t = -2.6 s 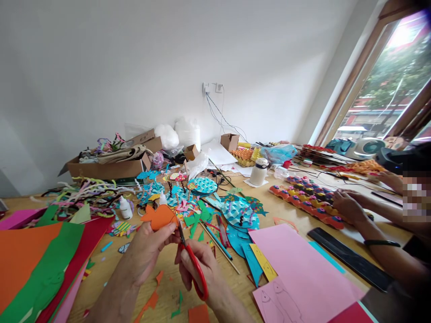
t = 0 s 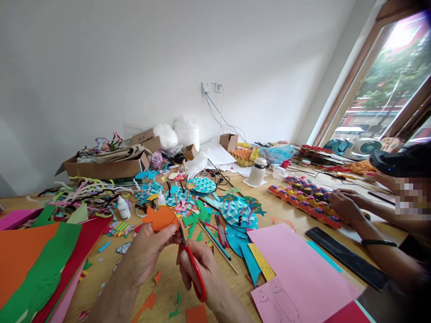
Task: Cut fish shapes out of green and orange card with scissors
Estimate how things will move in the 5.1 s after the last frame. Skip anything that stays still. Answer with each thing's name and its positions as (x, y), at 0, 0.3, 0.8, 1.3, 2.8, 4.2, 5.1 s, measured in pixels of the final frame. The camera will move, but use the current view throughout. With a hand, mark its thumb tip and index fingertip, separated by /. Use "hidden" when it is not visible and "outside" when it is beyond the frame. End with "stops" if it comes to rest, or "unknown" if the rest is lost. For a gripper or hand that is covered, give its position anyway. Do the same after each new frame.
left hand: (180, 224)/(181, 224) (182, 225)/(183, 226) (183, 226)/(183, 227) (181, 225)/(185, 227) (184, 227)/(186, 232) (183, 226)/(186, 233) (182, 228)/(183, 235)

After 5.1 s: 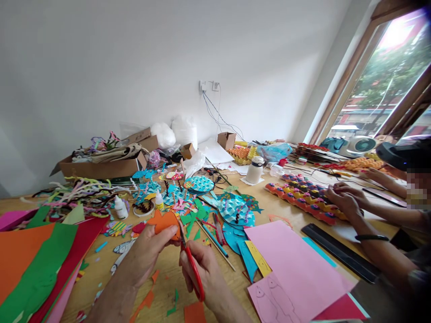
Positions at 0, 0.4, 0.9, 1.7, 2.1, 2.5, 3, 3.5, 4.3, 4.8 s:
red-handled scissors: (189, 257) (194, 250) (197, 226) (185, 256) stops
left hand: (179, 227)/(179, 234) (178, 225)/(181, 229) (177, 223)/(180, 228) (173, 222)/(172, 226) (174, 222)/(171, 230) (174, 221)/(174, 227) (175, 220)/(174, 229) (177, 222)/(177, 224) (180, 222)/(180, 225) (179, 223)/(177, 229)
right hand: (177, 249)/(185, 270) (183, 243)/(186, 259) (176, 231)/(185, 229) (173, 247)/(178, 267) (173, 247)/(180, 268) (174, 246)/(179, 267) (173, 245)/(179, 263) (173, 246)/(184, 265) stops

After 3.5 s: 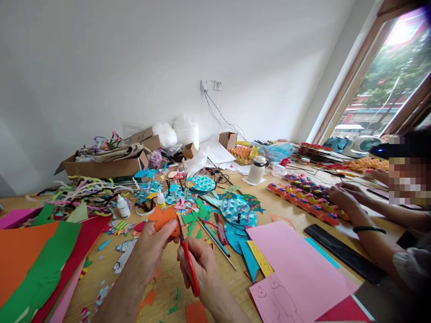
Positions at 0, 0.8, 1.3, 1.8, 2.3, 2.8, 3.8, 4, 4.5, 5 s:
red-handled scissors: (187, 252) (189, 253) (189, 254) (200, 226) (199, 225) (192, 219) (184, 215) (183, 219) (188, 247) (198, 228)
orange card fish cutout: (164, 219) (166, 219) (166, 220) (170, 222) (175, 238) (166, 228) (159, 230) (158, 230) (162, 233) (170, 239)
left hand: (179, 221)/(179, 223) (182, 221)/(182, 224) (181, 222)/(179, 228) (179, 219)/(185, 218) (175, 228)/(178, 217) (169, 215)/(164, 222) (167, 214)/(163, 223) (165, 214)/(162, 223) (170, 219)/(167, 226) (177, 225)/(174, 233)
right hand: (175, 245)/(186, 264) (177, 245)/(185, 265) (178, 244)/(183, 265) (181, 234)/(189, 226) (189, 233)/(193, 228) (173, 228)/(182, 222) (162, 224)/(173, 217) (164, 227)/(173, 222) (179, 243)/(187, 258) (178, 238)/(185, 230)

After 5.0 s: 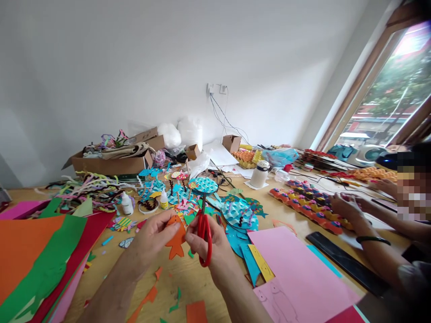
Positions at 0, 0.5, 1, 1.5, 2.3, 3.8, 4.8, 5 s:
red-handled scissors: (203, 228) (193, 241) (195, 255) (195, 253) (195, 254) (196, 255) (199, 255) (200, 257)
orange card fish cutout: (176, 237) (173, 236) (174, 239) (175, 239) (176, 240) (177, 243) (178, 248) (177, 248)
left hand: (183, 223)/(180, 232) (179, 219)/(177, 230) (181, 221)/(174, 232) (183, 221)/(178, 232) (184, 222)/(180, 233) (188, 226)/(183, 234) (186, 233)/(186, 239) (187, 235)/(189, 240)
right hand: (185, 236)/(190, 229) (181, 235)/(183, 248) (184, 246)/(187, 265) (185, 245)/(183, 266) (186, 247)/(183, 267) (186, 250)/(195, 269) (191, 253)/(194, 269) (191, 253)/(194, 270)

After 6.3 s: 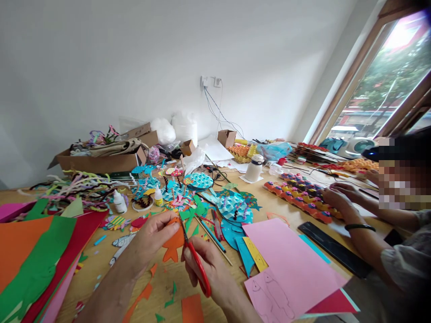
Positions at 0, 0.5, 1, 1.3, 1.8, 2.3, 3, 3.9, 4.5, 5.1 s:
red-handled scissors: (192, 251) (194, 251) (195, 256) (195, 255) (203, 249) (207, 244) (205, 246) (210, 244) (209, 245) (204, 245)
orange card fish cutout: (174, 239) (174, 239) (130, 240) (115, 252) (117, 258) (77, 268) (24, 281) (19, 302) stops
small orange card rectangle with fish outline: (193, 309) (193, 309) (193, 309) (193, 309) (193, 309) (193, 309) (193, 309) (193, 309) outside (177, 271)
left hand: (181, 223)/(178, 232) (179, 222)/(175, 230) (145, 223)/(143, 227) (131, 239)/(132, 238) (126, 247)/(135, 239) unknown
right hand: (182, 246)/(188, 265) (184, 246)/(189, 264) (187, 247)/(190, 261) (188, 248)/(193, 262) (198, 242)/(197, 253) (204, 238)/(199, 248) (201, 240)/(197, 252) (207, 236)/(202, 247) (206, 236)/(201, 248) (195, 242)/(197, 249)

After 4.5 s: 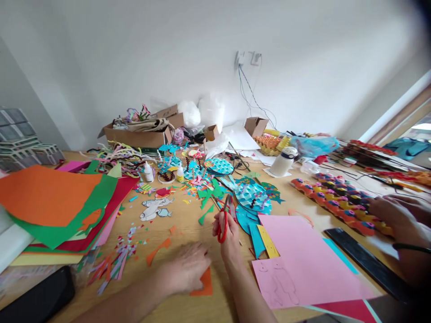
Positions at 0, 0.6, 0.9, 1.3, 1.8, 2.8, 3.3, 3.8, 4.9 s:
red-handled scissors: (224, 221) (219, 219) (216, 217) (227, 202) (218, 194) hidden hidden (185, 231) (212, 201)
small orange card rectangle with fish outline: (204, 282) (198, 223) (200, 209) (204, 205) (191, 188) (112, 58) hidden hidden (171, 179)
left hand: (201, 287)/(209, 272) (199, 226)/(199, 225) (195, 214)/(191, 214) (186, 198)/(194, 197) (200, 194)/(200, 194) (125, 68)/(127, 73) unknown
right hand: (222, 212)/(216, 222) (211, 215)/(212, 222) (203, 218)/(206, 217) (211, 202)/(217, 201) (202, 196)/(208, 193) unknown

